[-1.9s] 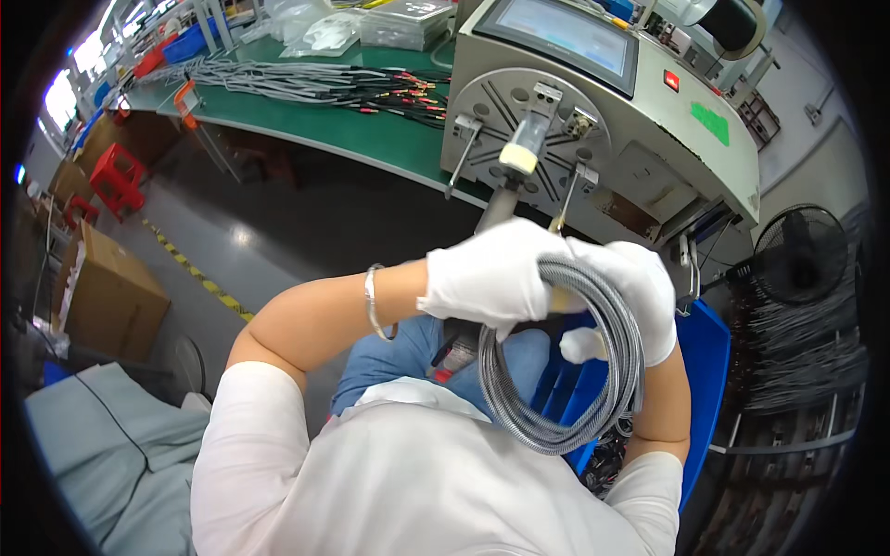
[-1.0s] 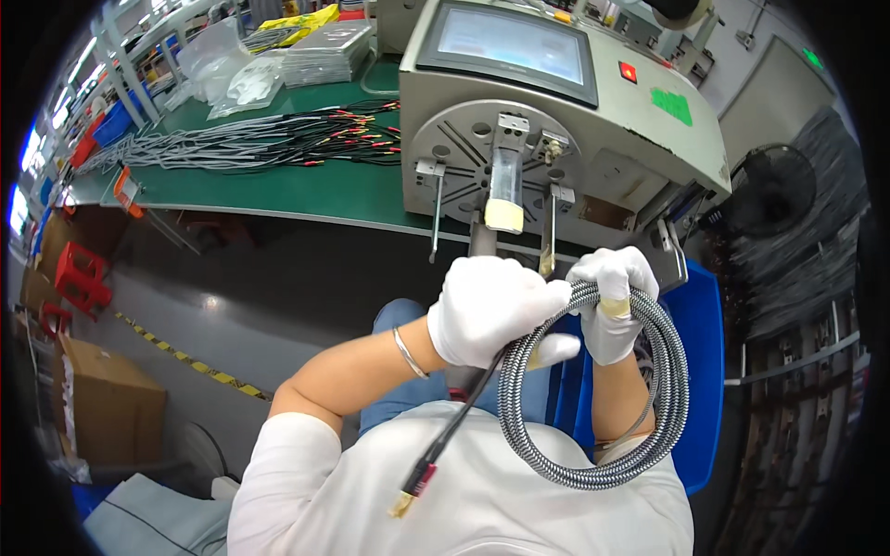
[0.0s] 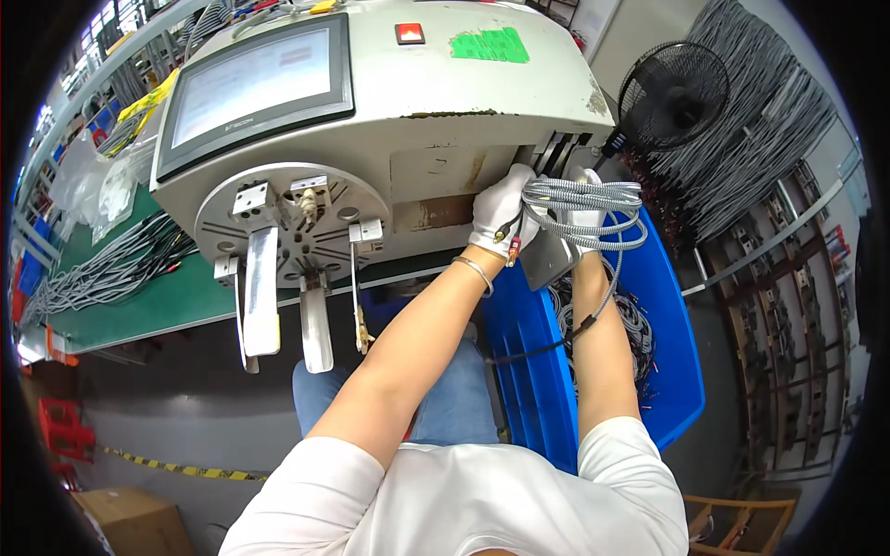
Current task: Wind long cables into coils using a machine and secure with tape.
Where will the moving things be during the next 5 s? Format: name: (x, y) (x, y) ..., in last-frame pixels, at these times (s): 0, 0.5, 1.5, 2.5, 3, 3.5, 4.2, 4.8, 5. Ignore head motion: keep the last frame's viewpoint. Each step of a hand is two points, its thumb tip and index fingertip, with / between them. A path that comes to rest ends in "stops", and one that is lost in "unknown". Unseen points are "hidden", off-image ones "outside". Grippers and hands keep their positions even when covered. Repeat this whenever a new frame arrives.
grey braided cable: (584, 211) (583, 289) (448, 388) (452, 398) (468, 372) (538, 358) (553, 265) (569, 162) (563, 159)
left hand: (545, 189)/(531, 179) (551, 261)/(557, 232) (428, 393)/(425, 380) (449, 415)/(439, 413) (470, 378)/(457, 386) (524, 336)/(512, 332) (521, 279)/(526, 293) (547, 176)/(545, 189) (528, 165)/(527, 173)
right hand: (569, 175)/(566, 179) (606, 207)/(603, 189) (479, 408)/(472, 399) (461, 404)/(467, 401) (487, 341)/(468, 319) (548, 339)/(545, 325) (599, 270)/(584, 281) (579, 169)/(581, 177) (566, 161)/(567, 169)

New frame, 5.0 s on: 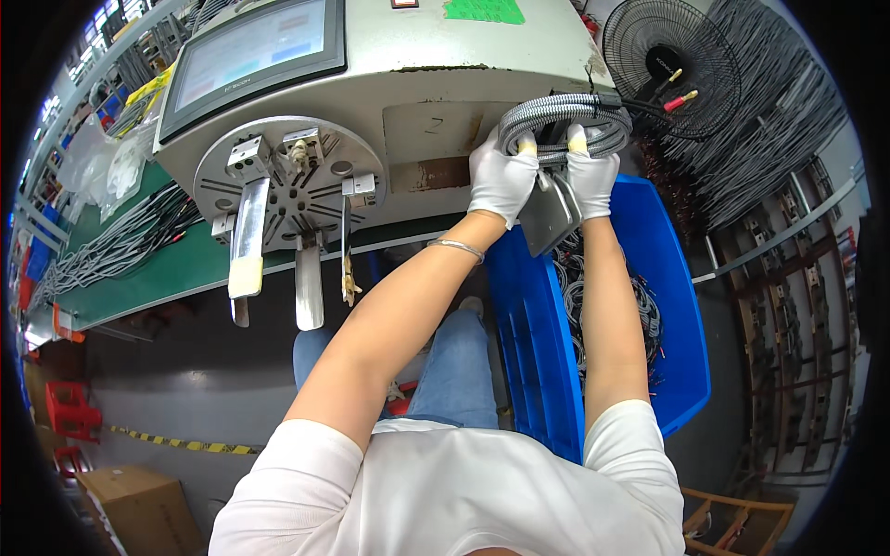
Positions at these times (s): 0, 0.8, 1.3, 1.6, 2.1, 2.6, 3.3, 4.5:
grey braided cable: (565, 125) (563, 117) (676, 237) hidden hidden hidden hidden hidden
grey braided cable: hidden hidden hidden hidden hidden (91, 243) (231, 302) (131, 334)
left hand: (528, 130)/(527, 138) (529, 132)/(526, 139) (423, 378)/(420, 369) (198, 288)/(197, 282) (159, 241)/(158, 240) (95, 179)/(93, 179) (377, 397)/(372, 387) (279, 169)/(275, 151)
right hand: (568, 127)/(569, 136) (570, 135)/(569, 141) (690, 246)/(678, 248) (622, 288)/(616, 286) (588, 326)/(584, 325) (567, 294)/(563, 294) (590, 277)/(581, 267) (347, 186)/(353, 175)

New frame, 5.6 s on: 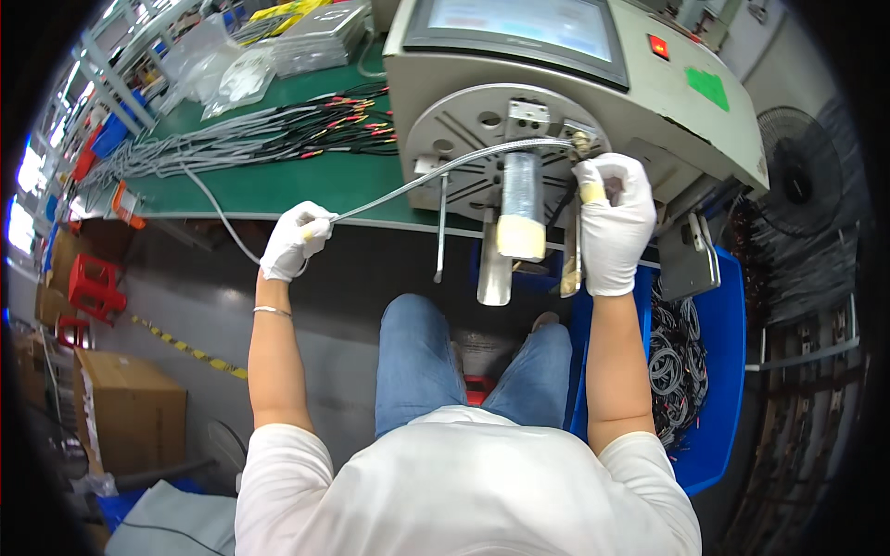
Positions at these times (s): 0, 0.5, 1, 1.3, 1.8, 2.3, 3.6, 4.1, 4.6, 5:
grey braided cable: (364, 207) (369, 213) (421, 196) (481, 192) (509, 203) (506, 214) (505, 359) (530, 398) (530, 376) (418, 320)
left hand: (332, 224)/(330, 222) (339, 229)/(340, 228) (340, 242)/(340, 241) (336, 256)/(337, 254) (338, 267)/(342, 264) (365, 253)/(370, 244) (483, 345)/(451, 358) (527, 403)/(512, 395) (526, 376)/(513, 381) (399, 312)/(395, 328)
right hand: (584, 168)/(591, 171) (640, 203)/(632, 195) (699, 258)/(686, 253) (695, 258)/(681, 252) (692, 259)/(680, 252) (691, 262)/(677, 255) (534, 352)/(559, 321) (532, 394)/(545, 382) (598, 358)/(607, 335) (696, 289)/(712, 264)

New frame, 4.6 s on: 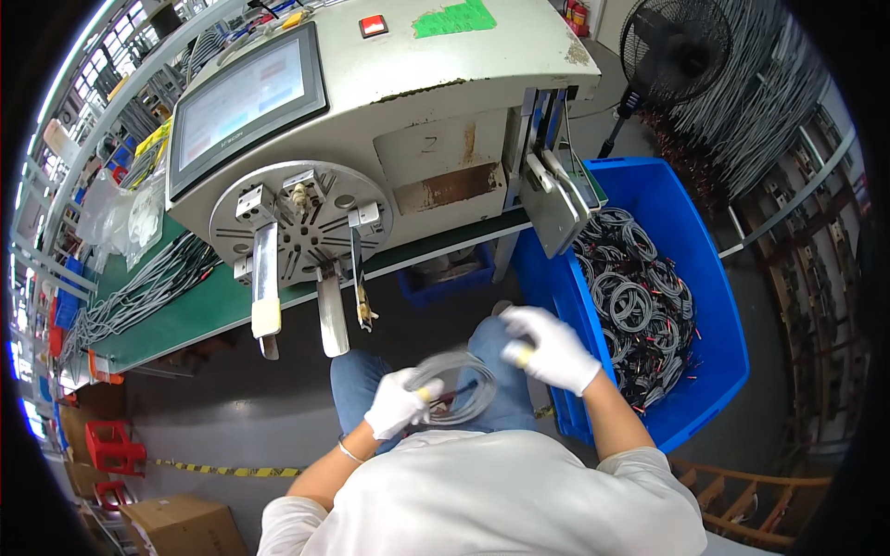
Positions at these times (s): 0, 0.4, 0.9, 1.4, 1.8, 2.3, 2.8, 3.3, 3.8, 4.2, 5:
grey braided cable: (452, 388) (348, 373) (345, 398) stops
left hand: (446, 389)/(438, 397) (329, 373)/(331, 388) (323, 401)/(324, 417) stops
right hand: (510, 345)/(512, 317) (601, 220)/(605, 186) (591, 209)/(588, 177) (594, 202)/(594, 167) (587, 203)/(588, 165) (588, 196)/(590, 156) (574, 197)/(569, 157) (599, 212)/(597, 169) (588, 210)/(587, 170) (602, 210)/(599, 170) (578, 196)/(576, 155)

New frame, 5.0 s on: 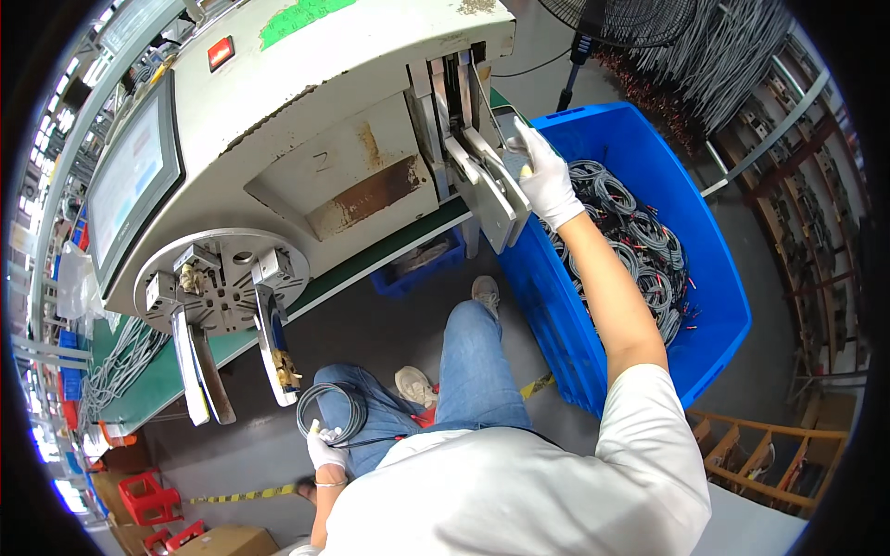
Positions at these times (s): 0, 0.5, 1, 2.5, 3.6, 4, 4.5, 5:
right hand: (530, 165)/(517, 120) (536, 161)/(524, 116) (543, 161)/(531, 114) (549, 169)/(537, 122) (546, 182)/(536, 134) (556, 174)/(546, 127) (536, 169)/(527, 124) (539, 165)/(529, 119)

